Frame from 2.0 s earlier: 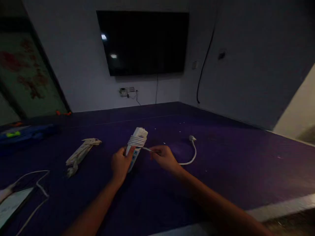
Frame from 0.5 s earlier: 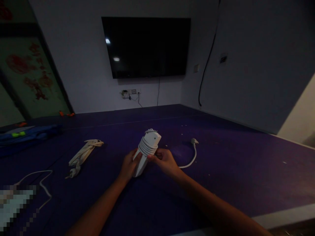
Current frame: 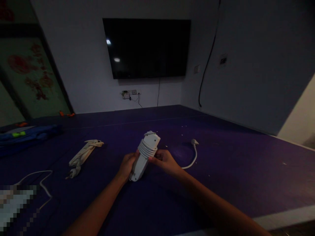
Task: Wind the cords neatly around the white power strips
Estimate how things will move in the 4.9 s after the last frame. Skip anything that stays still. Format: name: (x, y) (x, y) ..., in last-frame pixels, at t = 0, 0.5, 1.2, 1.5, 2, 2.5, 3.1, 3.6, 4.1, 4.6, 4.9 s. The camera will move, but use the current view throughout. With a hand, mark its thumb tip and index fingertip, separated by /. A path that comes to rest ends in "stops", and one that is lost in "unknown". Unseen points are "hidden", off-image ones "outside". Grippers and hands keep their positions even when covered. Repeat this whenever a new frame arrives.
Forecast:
white power strip with blue sockets: (145, 155) (144, 154) (140, 151) (137, 150) (140, 149) (146, 151) (147, 155) (146, 161) (144, 156) (150, 167) (159, 179)
right hand: (149, 159)/(145, 158) (147, 159)/(144, 156) (152, 158)/(154, 160) (154, 159)/(154, 162) (152, 161)/(153, 164) (151, 166)/(151, 167) (152, 164)/(152, 159) (151, 169)/(150, 161) (154, 154)/(156, 152) (153, 160)/(156, 152) (154, 167)/(157, 159)

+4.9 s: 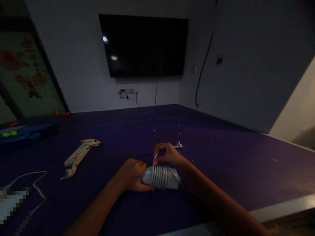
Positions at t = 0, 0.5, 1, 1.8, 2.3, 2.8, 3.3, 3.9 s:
white power strip with blue sockets: (156, 177) (159, 174) (150, 157) (135, 151) (139, 153) (134, 152) (136, 151) (139, 150)
left hand: (153, 190)/(145, 173) (156, 191)/(147, 167) (154, 170)/(143, 158) (129, 145)/(140, 153) (133, 147)/(141, 160) (127, 146)/(143, 148) (132, 147)/(139, 157) (144, 154)/(136, 146)
right hand: (152, 165)/(154, 158) (155, 161)/(154, 160) (151, 153)/(146, 156) (153, 150)/(150, 149) (153, 151)/(151, 150) (151, 152)/(148, 148) (151, 152)/(149, 152) (149, 159)/(148, 161)

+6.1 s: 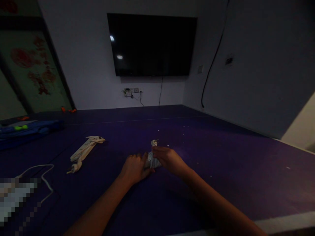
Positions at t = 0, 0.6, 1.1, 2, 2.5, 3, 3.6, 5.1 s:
white power strip with blue sockets: (151, 160) (153, 157) (159, 156) (175, 164) (176, 159) (182, 153) (182, 149) (196, 141)
left hand: (154, 171)/(147, 154) (152, 169)/(147, 153) (153, 176)/(161, 157) (172, 182)/(177, 170) (166, 174)/(169, 167) (158, 164)/(159, 161) stops
right hand: (155, 156)/(150, 156) (151, 161)/(151, 143) (160, 164)/(153, 141) (165, 161)/(157, 145) (170, 151)/(165, 139) (181, 142)/(183, 135) (175, 152)/(177, 132) (190, 139)/(197, 130)

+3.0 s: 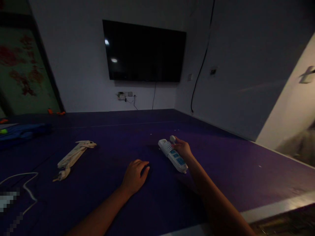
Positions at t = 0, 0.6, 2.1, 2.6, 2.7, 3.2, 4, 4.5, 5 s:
white power strip with blue sockets: (172, 155) (172, 152) (185, 144) stops
off-white power strip with cord: (74, 156) (74, 156) (74, 156) (74, 156) (74, 156) (74, 156) (75, 153) (91, 147) (134, 154)
left hand: (148, 167)/(150, 164) (149, 168)/(150, 165) (149, 169)/(150, 167) (149, 169)/(150, 166) (148, 167)/(149, 165) (98, 146)/(90, 139) (79, 159)/(65, 159) (94, 152)/(86, 152) (136, 160)/(130, 159)
right hand: (171, 146)/(173, 138) (166, 155)/(168, 136) (180, 142)/(186, 134) (179, 142)/(182, 137) (179, 140)/(182, 138) (152, 149)/(152, 147) (151, 157)/(151, 158) (151, 157)/(151, 158) (150, 159)/(149, 150)

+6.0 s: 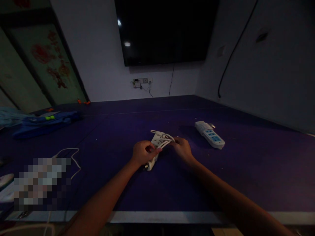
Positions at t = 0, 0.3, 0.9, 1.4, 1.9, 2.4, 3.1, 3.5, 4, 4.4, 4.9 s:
left hand: (160, 149)/(155, 152) (160, 149)/(156, 154) (147, 143)/(146, 141) (155, 151)/(159, 141) (150, 146)/(155, 142) (145, 145)/(150, 139) (157, 152)/(155, 144) (153, 146)/(151, 138) (154, 151)/(149, 137) (157, 149)/(148, 138) (158, 151)/(152, 139)
right hand: (171, 142)/(167, 140) (172, 144)/(169, 136) (167, 145)/(163, 141) (161, 153)/(158, 145) (163, 156)/(162, 142) (165, 152)/(161, 141) (164, 152)/(164, 146) (165, 155)/(164, 144) (170, 148)/(168, 144) stops

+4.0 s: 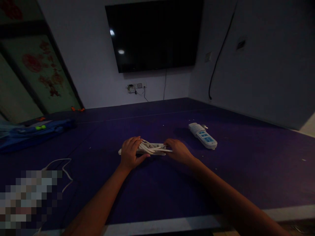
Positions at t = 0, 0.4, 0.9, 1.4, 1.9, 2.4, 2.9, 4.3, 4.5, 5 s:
left hand: (149, 156)/(143, 141) (151, 154)/(142, 143) (152, 155)/(146, 144) (157, 159)/(151, 147) (155, 159)/(152, 147) (142, 147)/(143, 141) (138, 144)/(135, 137) (154, 159)/(150, 145) (155, 160)/(152, 145) (156, 160)/(154, 146)
right hand: (165, 151)/(163, 147) (165, 151)/(162, 146) (166, 153)/(163, 146) (162, 156)/(157, 142) (161, 156)/(154, 139) (158, 157)/(153, 142) (162, 143)/(157, 143) (157, 157)/(155, 144) (157, 159)/(155, 145) (153, 161)/(150, 142)

